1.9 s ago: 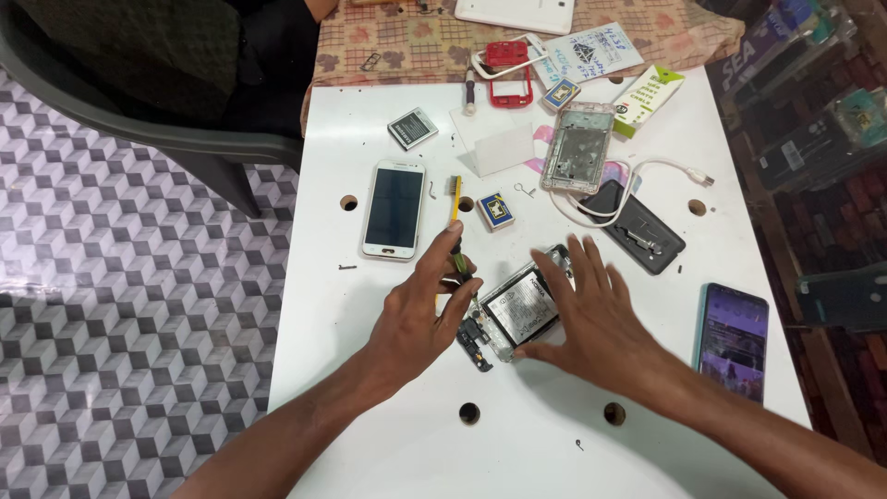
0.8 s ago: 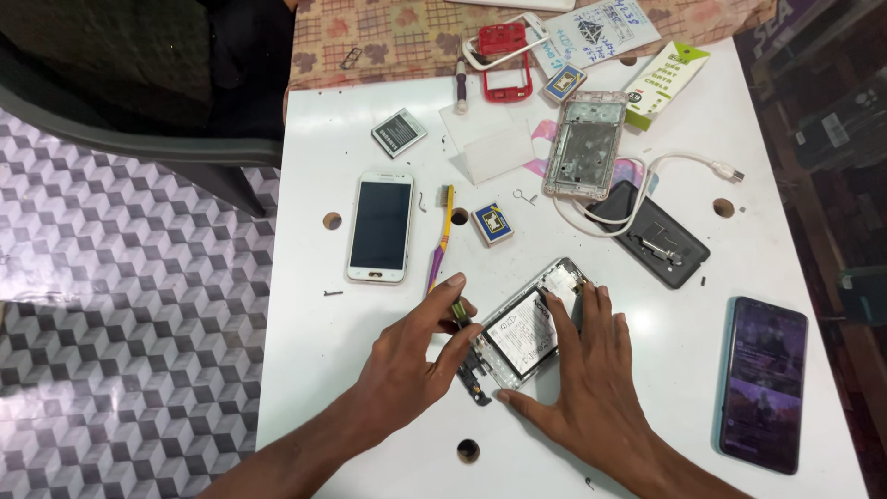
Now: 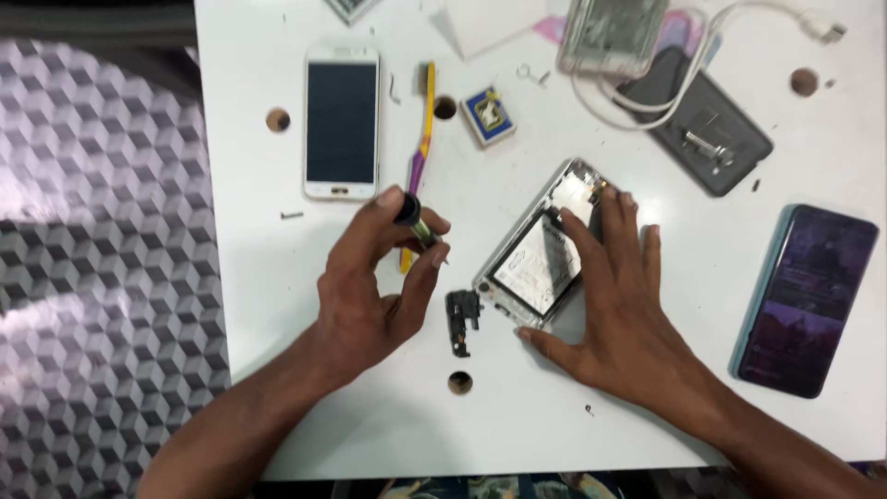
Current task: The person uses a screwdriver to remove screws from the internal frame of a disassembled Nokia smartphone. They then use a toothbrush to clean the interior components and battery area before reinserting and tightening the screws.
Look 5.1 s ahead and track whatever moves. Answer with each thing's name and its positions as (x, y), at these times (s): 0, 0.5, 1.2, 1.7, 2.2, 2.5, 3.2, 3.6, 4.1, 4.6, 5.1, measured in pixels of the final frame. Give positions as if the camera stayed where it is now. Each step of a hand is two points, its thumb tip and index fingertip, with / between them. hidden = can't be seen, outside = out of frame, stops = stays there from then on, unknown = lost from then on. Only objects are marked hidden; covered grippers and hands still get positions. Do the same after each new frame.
small black phone speaker module: (462, 320) (462, 320) (473, 329) (532, 331) (530, 321) (527, 320) (487, 296) (491, 313) (480, 316) (486, 319) (492, 318)
green and black screwdriver: (421, 231) (456, 249) (465, 299) (489, 324) (482, 348) (480, 363) (440, 289) (446, 301) (457, 297) (465, 302) (466, 303)
left hand: (434, 249)/(387, 197) (448, 289)/(456, 215) (470, 326)/(456, 303) (502, 333)/(516, 301) (490, 336)/(493, 316) (494, 333)/(494, 322) (458, 301)/(469, 272) (460, 308)/(465, 281) (480, 335)/(458, 290) (480, 340)/(465, 289) (476, 329)/(465, 291)
right hand: (527, 340)/(570, 218) (516, 354)/(563, 221) (516, 348)/(557, 228) (530, 360)/(546, 283) (556, 313)/(563, 293) (556, 311)/(561, 309) (526, 329)/(540, 287) (524, 326)/(525, 280) (516, 338)/(520, 279) stops

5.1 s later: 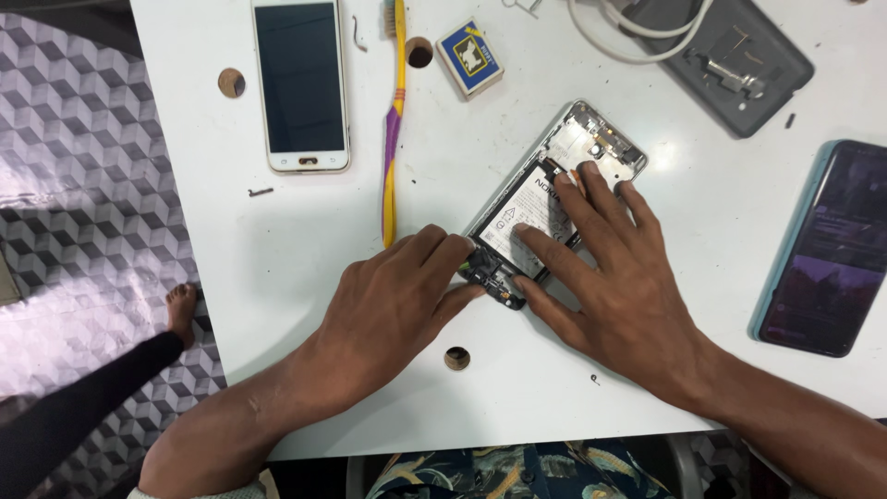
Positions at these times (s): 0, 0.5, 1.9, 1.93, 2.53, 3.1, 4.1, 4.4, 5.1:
small black phone speaker module: (495, 281) (494, 284) (477, 274) (476, 273) (490, 273) (490, 278) (496, 283) (445, 233) (504, 286)
green and black screwdriver: (464, 265) (468, 271) (440, 251) (436, 245) (453, 247) (460, 252) (452, 271) (363, 224) (430, 316)
left hand: (478, 294)/(463, 251) (475, 307)/(466, 259) (459, 260)/(455, 241) (459, 256)/(455, 238) (475, 252)/(466, 233) (472, 263)/(465, 243) (472, 284)/(469, 258) (397, 232)/(410, 214) (470, 320)/(465, 312)
right hand: (525, 291)/(522, 233) (524, 291)/(521, 233) (525, 289)/(532, 266) (527, 289)/(532, 267) (520, 296)/(526, 266) (518, 310)/(518, 261) (530, 290)/(515, 260) (539, 276)/(525, 241) (524, 304)/(509, 268)

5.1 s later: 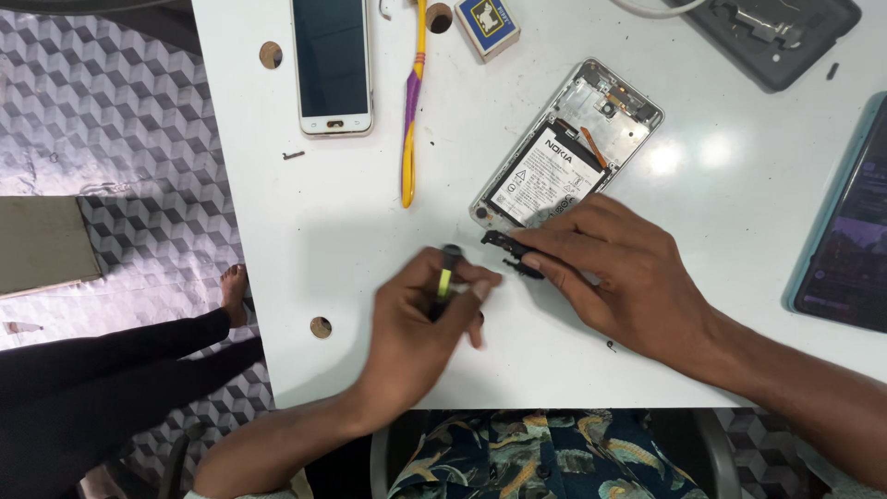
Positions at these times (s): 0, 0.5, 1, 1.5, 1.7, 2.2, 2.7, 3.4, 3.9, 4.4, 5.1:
opened Nokia phone with exposed battery: (565, 159) (565, 159) (565, 159) (565, 159) (565, 159) (565, 159) (565, 159) (583, 172) (601, 175) (603, 177) (563, 180)
small black phone speaker module: (516, 254) (519, 250) (508, 239) (508, 239) (508, 239) (507, 238) (508, 237) (527, 265) outside outside outside
green and black screwdriver: (443, 283) (455, 226) (437, 230) (442, 226) (445, 228) (447, 226) (458, 229) (472, 251) (468, 4) outside (645, 211)
left hand: (482, 288)/(478, 280) (486, 233)/(486, 216) (467, 236)/(472, 219) (468, 227)/(465, 210) (466, 227)/(464, 207) (468, 226)/(466, 204) (476, 241)/(478, 207) (484, 264)/(497, 236) (491, 23)/(474, 30) outside (523, 183)/(534, 139)
right hand: (535, 272)/(521, 235) (522, 266)/(520, 235) (527, 265)/(529, 230) (525, 264)/(534, 235) (523, 267)/(541, 240) (520, 270)/(543, 250) (522, 266)/(544, 251) (560, 265)/(584, 218) (617, 241)/(624, 189) (598, 268)/(610, 218) (695, 170)/(620, 173)

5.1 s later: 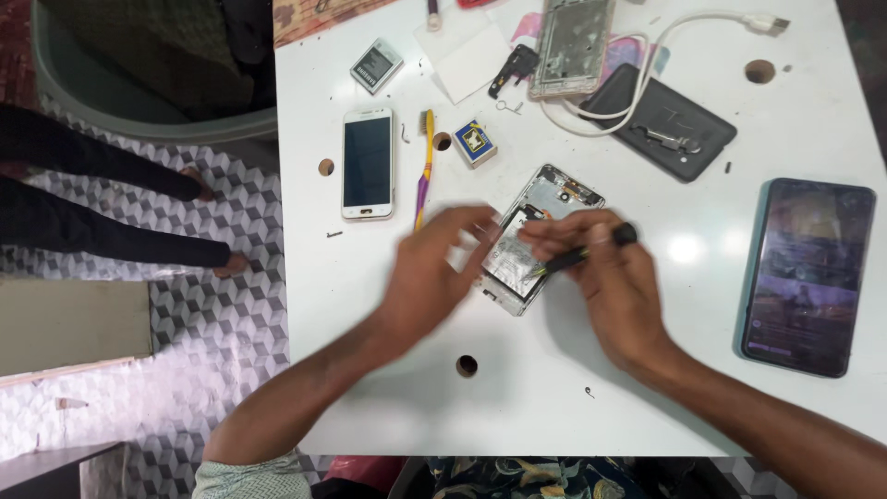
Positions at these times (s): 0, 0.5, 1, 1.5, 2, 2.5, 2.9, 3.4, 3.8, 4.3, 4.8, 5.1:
opened Nokia phone with exposed battery: (535, 240) (535, 240) (522, 235) (524, 235) (526, 240) (514, 228) (514, 229) (518, 229) (518, 229) (513, 228) stops
green and black screwdriver: (579, 255) (621, 230) (582, 223) (576, 223) (570, 242) (557, 229) (554, 237) stops
yellow and purple toothbrush: (423, 187) (421, 178) (421, 260) (393, 248) (395, 254) (400, 261) (389, 272) (391, 287) (392, 283) (401, 305) (414, 315) (413, 311)
left hand: (491, 237)/(495, 206) (418, 202)/(419, 167) (421, 286)/(425, 237) (391, 259)/(385, 226) (396, 260)/(396, 227) (391, 278)/(402, 234) (380, 295)/(397, 253) (378, 301)/(397, 265) (386, 304)/(397, 268) (385, 318)/(406, 291) (403, 332)/(426, 298) (404, 325)/(426, 291)
right hand: (604, 223)/(561, 230) (568, 224)/(577, 201) (588, 233)/(566, 193) (576, 234)/(567, 175) (537, 318)/(568, 197) (515, 293)/(548, 185) (508, 291)/(543, 188) (516, 292)/(537, 196) stops

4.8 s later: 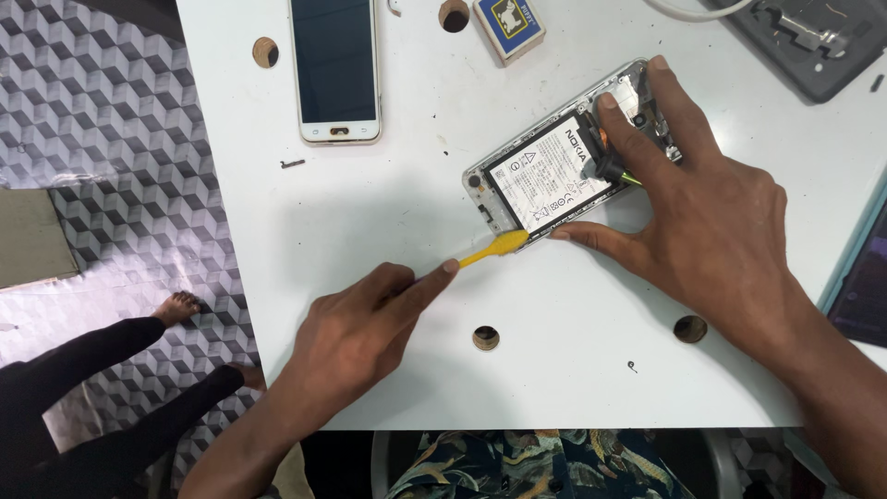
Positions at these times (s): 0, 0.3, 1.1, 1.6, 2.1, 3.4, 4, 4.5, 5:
green and black screwdriver: (629, 177) (632, 180) (630, 175) (633, 177) (651, 180) (655, 158) (522, 352) (401, 245) (404, 254)
yellow and purple toothbrush: (427, 276) (432, 275) (380, 238) (351, 218) (354, 227) (356, 238) (395, 181) stops
left hand: (415, 303)/(448, 260) (418, 296)/(452, 256) (364, 263)/(386, 223) (352, 254)/(362, 203) (365, 253)/(369, 208) (369, 264)/(370, 212) (506, 352)/(544, 304) (428, 228)/(414, 188) (440, 240)/(436, 211)
right hand: (560, 247)/(616, 113) (565, 248)/(614, 111) (563, 241)/(616, 110) (569, 243)/(617, 108) (567, 231)/(617, 106) (608, 186)/(625, 105) (508, 391)/(480, 401) (532, 265)/(578, 120) (532, 269)/(573, 130)

